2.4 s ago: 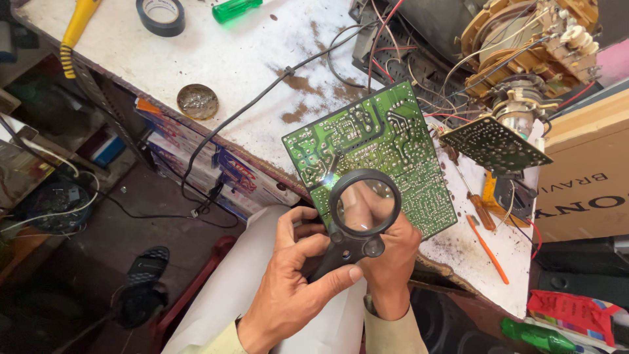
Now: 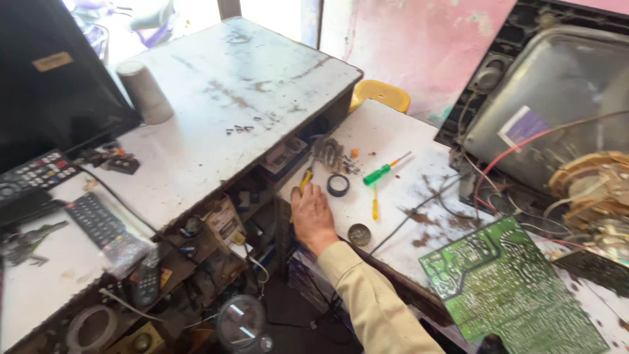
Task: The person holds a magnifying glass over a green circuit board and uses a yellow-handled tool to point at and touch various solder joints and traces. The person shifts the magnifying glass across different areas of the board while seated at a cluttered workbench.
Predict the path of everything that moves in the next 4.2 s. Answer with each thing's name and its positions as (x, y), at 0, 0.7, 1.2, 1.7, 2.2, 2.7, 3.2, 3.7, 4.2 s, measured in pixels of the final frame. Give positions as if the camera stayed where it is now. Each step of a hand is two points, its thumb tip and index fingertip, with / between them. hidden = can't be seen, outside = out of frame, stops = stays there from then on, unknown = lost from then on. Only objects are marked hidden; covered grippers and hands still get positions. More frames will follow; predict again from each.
black magnifying glass: (242, 332) (428, 325) (463, 331) (463, 332) (463, 330) (465, 332) stops
yellow-handled soldering iron: (307, 178) outside outside outside outside outside outside outside outside
left hand: (267, 335)/(260, 328) outside outside outside outside outside outside stops
right hand: (293, 199)/(291, 180) outside outside outside outside outside outside outside outside

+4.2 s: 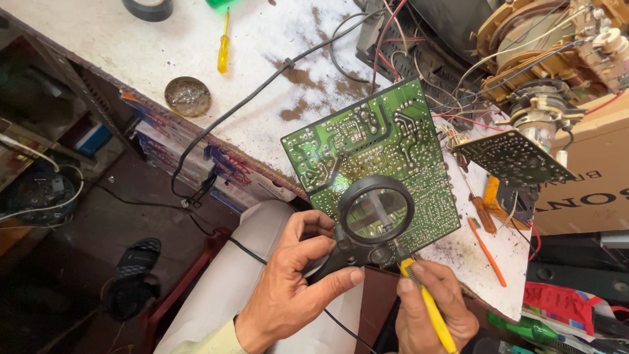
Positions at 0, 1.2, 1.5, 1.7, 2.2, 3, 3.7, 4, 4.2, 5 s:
yellow-handled soldering iron: (407, 265) (387, 271) (455, 282) (427, 278) (401, 268) stops
right hand: (406, 283)/(416, 269) (378, 293)/(387, 279) (470, 296)/(465, 269) (440, 296)/(440, 278) (404, 284)/(411, 266) (406, 284)/(412, 268) (407, 284)/(412, 270) (407, 284)/(412, 270) (404, 281)/(408, 265) (405, 285)/(410, 270)

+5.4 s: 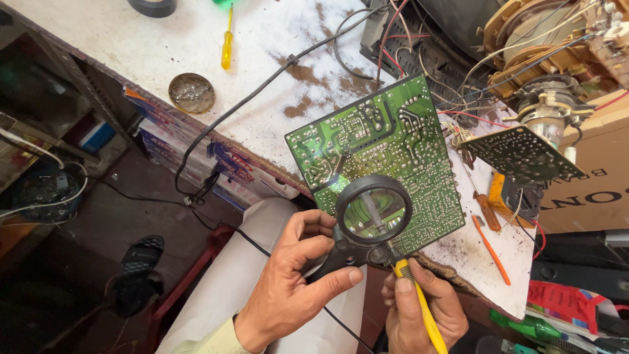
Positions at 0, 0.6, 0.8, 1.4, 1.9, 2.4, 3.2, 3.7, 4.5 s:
black magnifying glass: (366, 228) (363, 231) (361, 234) (352, 245) (351, 249) stops
yellow-handled soldering iron: (402, 268) (405, 275) (405, 277) (401, 290) (392, 281) (396, 280) (395, 279) (405, 285) (399, 285)
left hand: (358, 280)/(350, 259) (355, 282)/(346, 261) (354, 286)/(348, 261) (346, 298)/(342, 270) (344, 300)/(344, 274) (344, 301)/(345, 271) (344, 301)/(344, 272) (346, 301)/(345, 271) (347, 300)/(348, 267)
right hand: (407, 282)/(412, 268) (409, 290)/(416, 276) (409, 292)/(416, 276) (407, 306)/(413, 288) (399, 299)/(404, 279) (404, 297)/(405, 276) (403, 294)/(407, 276) (410, 302)/(415, 284) (406, 299)/(410, 282)

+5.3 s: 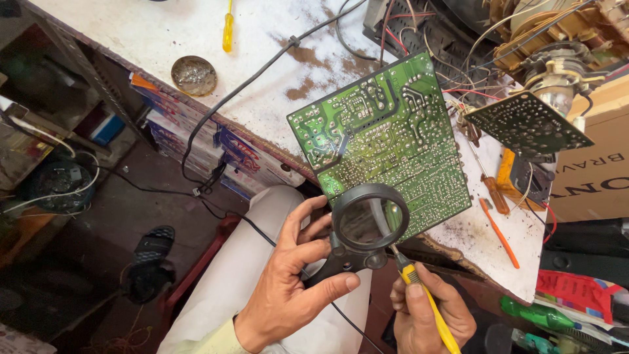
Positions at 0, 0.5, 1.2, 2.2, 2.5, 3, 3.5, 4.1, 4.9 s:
black magnifying glass: (363, 236) (362, 236) (361, 236) (362, 236) (362, 236) (361, 236) (361, 236) (336, 231) (307, 226)
yellow-handled soldering iron: (410, 273) (407, 272) (404, 271) (408, 272) (406, 271) (407, 271) (404, 271) (406, 271) (524, 328)
right hand: (416, 288)/(420, 272) (415, 286)/(416, 268) (413, 287)/(414, 269) (416, 287)/(418, 270) (415, 287)/(416, 269) (415, 287)/(416, 269) (413, 287)/(414, 268) (414, 286)/(415, 268) (540, 343)/(540, 329)

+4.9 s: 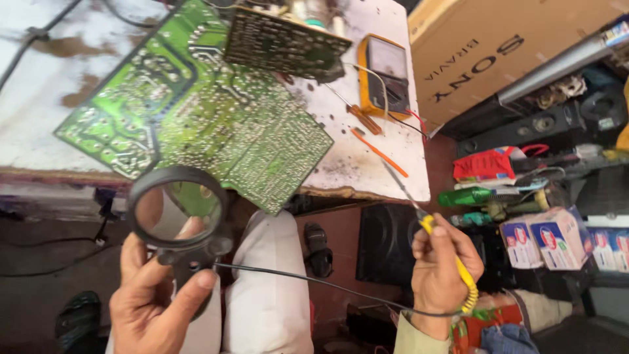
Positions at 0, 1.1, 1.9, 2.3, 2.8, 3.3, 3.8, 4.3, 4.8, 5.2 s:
black magnifying glass: (181, 234) (175, 235) (224, 218) (231, 219) stops
yellow-handled soldering iron: (428, 223) (406, 214) (359, 223) (317, 206) (317, 203) (316, 202) (320, 209) (315, 207) (318, 208) (322, 207)
left hand: (214, 276)/(196, 232) (207, 274)/(189, 229) (233, 269)/(225, 246) (238, 272)/(232, 239) (239, 273)/(232, 243) (239, 273)/(233, 241) (239, 273)/(234, 242) (239, 273)/(235, 239) stops
right hand: (441, 230)/(439, 218) (416, 219)/(415, 207) (381, 225)/(371, 214) (335, 207)/(325, 194) (332, 204)/(323, 192) (333, 203)/(324, 191) (337, 211)/(328, 197) (330, 209)/(322, 195) (334, 211)/(326, 197) (337, 209)/(328, 195)

